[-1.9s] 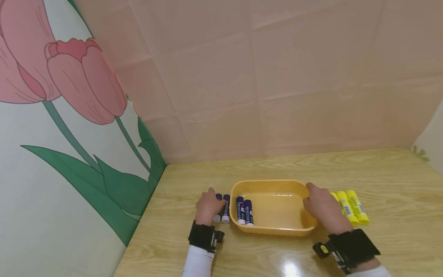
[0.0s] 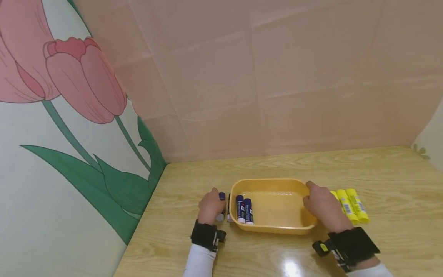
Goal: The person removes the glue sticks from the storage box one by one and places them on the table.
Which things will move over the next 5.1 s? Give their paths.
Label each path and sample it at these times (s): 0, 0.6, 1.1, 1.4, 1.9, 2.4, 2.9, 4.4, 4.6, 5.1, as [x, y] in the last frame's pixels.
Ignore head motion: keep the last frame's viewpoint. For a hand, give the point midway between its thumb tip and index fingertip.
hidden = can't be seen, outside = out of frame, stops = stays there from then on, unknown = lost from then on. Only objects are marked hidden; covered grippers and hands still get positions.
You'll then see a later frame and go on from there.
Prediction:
blue glue stick with white base: [248, 211] [248, 211] [248, 211] [248, 211] [248, 211] [248, 211] hidden [260, 209] [258, 207] [246, 204]
left hand: [232, 198] [236, 195] [236, 195] [234, 195] [231, 192] [249, 191] [269, 206] [273, 203] [272, 200] [260, 193]
right hand: [320, 192] [321, 192] [322, 191] [322, 192] [324, 192] [325, 192] [340, 180] [325, 193] stops

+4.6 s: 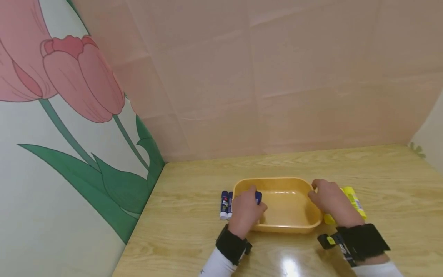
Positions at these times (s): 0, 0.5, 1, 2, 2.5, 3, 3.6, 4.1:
blue glue stick with white base: [258, 205] [246, 203] [219, 197] [210, 204] [212, 206] [214, 206] stops
left hand: [271, 199] [259, 192] [233, 185] [222, 194] [224, 196] stops

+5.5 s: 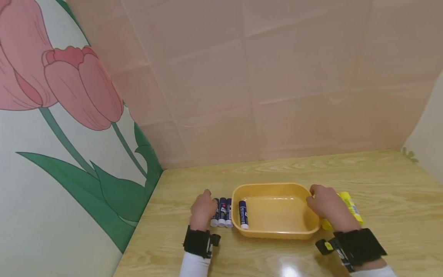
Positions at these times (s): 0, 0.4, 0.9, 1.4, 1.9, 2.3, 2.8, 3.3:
blue glue stick with white base: [244, 215] [244, 215] hidden hidden hidden hidden [256, 212] [256, 210]
left hand: [225, 197] [246, 197] [257, 210] [259, 209] [260, 209] [261, 212] [265, 213] [269, 209]

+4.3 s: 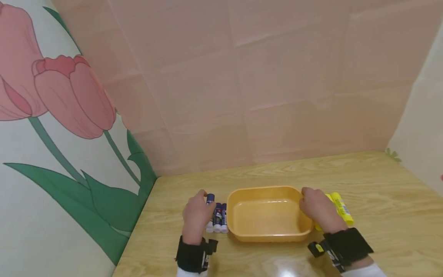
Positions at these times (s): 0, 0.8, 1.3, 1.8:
blue glue stick with white base: [209, 208] [201, 217] stops
left hand: [222, 198] [212, 206] [214, 209] [213, 210]

